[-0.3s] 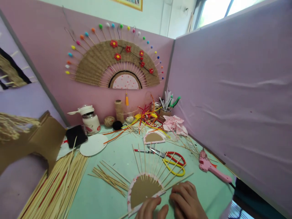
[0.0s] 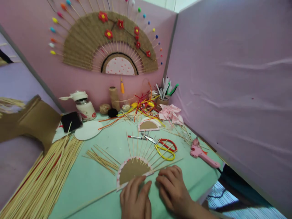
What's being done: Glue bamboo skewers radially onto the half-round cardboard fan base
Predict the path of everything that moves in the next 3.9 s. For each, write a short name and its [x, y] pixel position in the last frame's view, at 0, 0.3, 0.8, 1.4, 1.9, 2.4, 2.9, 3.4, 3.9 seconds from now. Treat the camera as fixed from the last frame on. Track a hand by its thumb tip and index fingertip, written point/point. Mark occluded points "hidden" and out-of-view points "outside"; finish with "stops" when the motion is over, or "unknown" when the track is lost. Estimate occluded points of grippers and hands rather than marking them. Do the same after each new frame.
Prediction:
left hand: [140, 193]/[149, 183] [146, 191]/[152, 181] [148, 192]/[153, 181] [146, 192]/[150, 176] [145, 197]/[151, 183] [147, 194]/[150, 179] [147, 190]/[148, 175] stops
right hand: [163, 182]/[156, 181] [162, 186]/[159, 184] [161, 189]/[157, 181] [159, 181]/[156, 166] [161, 181]/[159, 173] [162, 180]/[159, 171] [161, 181]/[159, 171] [162, 181]/[160, 170] [159, 182]/[156, 169]

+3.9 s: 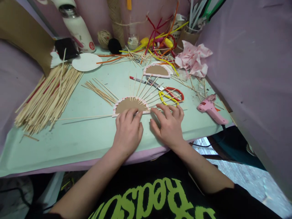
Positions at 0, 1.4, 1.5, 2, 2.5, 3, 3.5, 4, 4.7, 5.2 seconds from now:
left hand: [139, 122]/[142, 112] [140, 122]/[144, 112] [140, 122]/[143, 112] [140, 121]/[141, 111] [140, 121]/[143, 112] [138, 117]/[145, 111] [141, 116]/[147, 111] stops
right hand: [151, 119]/[151, 110] [151, 119]/[150, 109] [151, 119]/[151, 106] [163, 127]/[159, 126] [168, 114]/[166, 109] [153, 119]/[152, 110] stops

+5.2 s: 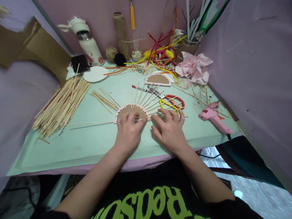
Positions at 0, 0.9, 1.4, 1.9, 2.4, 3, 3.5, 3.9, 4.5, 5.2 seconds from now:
left hand: [141, 123]/[147, 119] [141, 123]/[147, 119] [141, 123]/[147, 118] [139, 121]/[140, 122] [141, 121]/[142, 121] [143, 118]/[148, 115] [143, 117]/[148, 118] [143, 118]/[148, 118] [142, 116]/[146, 116] [143, 118]/[149, 118]

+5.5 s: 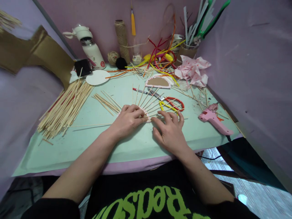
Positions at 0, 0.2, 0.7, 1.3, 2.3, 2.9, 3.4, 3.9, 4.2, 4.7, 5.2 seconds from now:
left hand: [144, 120]/[148, 119] [144, 120]/[148, 119] [144, 118]/[143, 119] [147, 127]/[146, 125] [147, 126]/[145, 126] [142, 121]/[148, 121] [143, 121]/[145, 123] [143, 123]/[146, 123] [144, 122]/[146, 124] [144, 122]/[146, 124] [144, 124]/[146, 126]
right hand: [153, 127]/[152, 120] [153, 127]/[152, 119] [153, 127]/[151, 120] [153, 127]/[151, 120] [153, 126]/[151, 119] [188, 122]/[186, 115] [185, 112]/[187, 101] stops

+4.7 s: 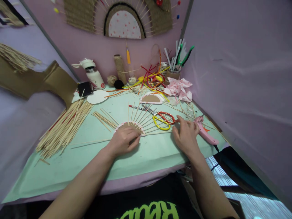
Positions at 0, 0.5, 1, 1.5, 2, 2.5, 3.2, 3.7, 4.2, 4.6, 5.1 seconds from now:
left hand: [139, 137]/[141, 138] [139, 139]/[141, 140] [139, 139]/[141, 140] [140, 139]/[142, 140] [139, 138]/[142, 139] [140, 138]/[142, 139] [140, 138]/[142, 139] [140, 138]/[142, 139] [140, 138]/[142, 139] [140, 138]/[143, 138] [132, 129]/[137, 128]
right hand: [174, 126]/[176, 116] [174, 126]/[176, 117] [174, 127]/[174, 117] [173, 126]/[171, 120] [172, 127]/[170, 123] [171, 127]/[170, 123] [171, 127]/[170, 123] [171, 127]/[170, 123] [172, 127]/[170, 123] [171, 127]/[170, 123] [172, 128]/[172, 120]

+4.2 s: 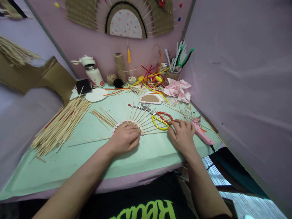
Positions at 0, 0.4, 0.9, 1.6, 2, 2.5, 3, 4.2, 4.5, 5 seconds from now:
left hand: [139, 137]/[141, 138] [139, 137]/[142, 137] [131, 128]/[136, 126] [138, 136]/[144, 130] [137, 133]/[142, 131] [138, 135]/[142, 132] [139, 136]/[143, 132] [141, 139]/[145, 128] [136, 134]/[140, 126] [148, 124]/[148, 129]
right hand: [170, 127]/[169, 123] [170, 127]/[168, 123] [170, 127]/[171, 120] [171, 127]/[172, 118] [171, 128]/[173, 119] [171, 127]/[173, 118] [171, 127]/[173, 119] [171, 127]/[173, 119] [171, 127]/[173, 119] [198, 129]/[202, 123]

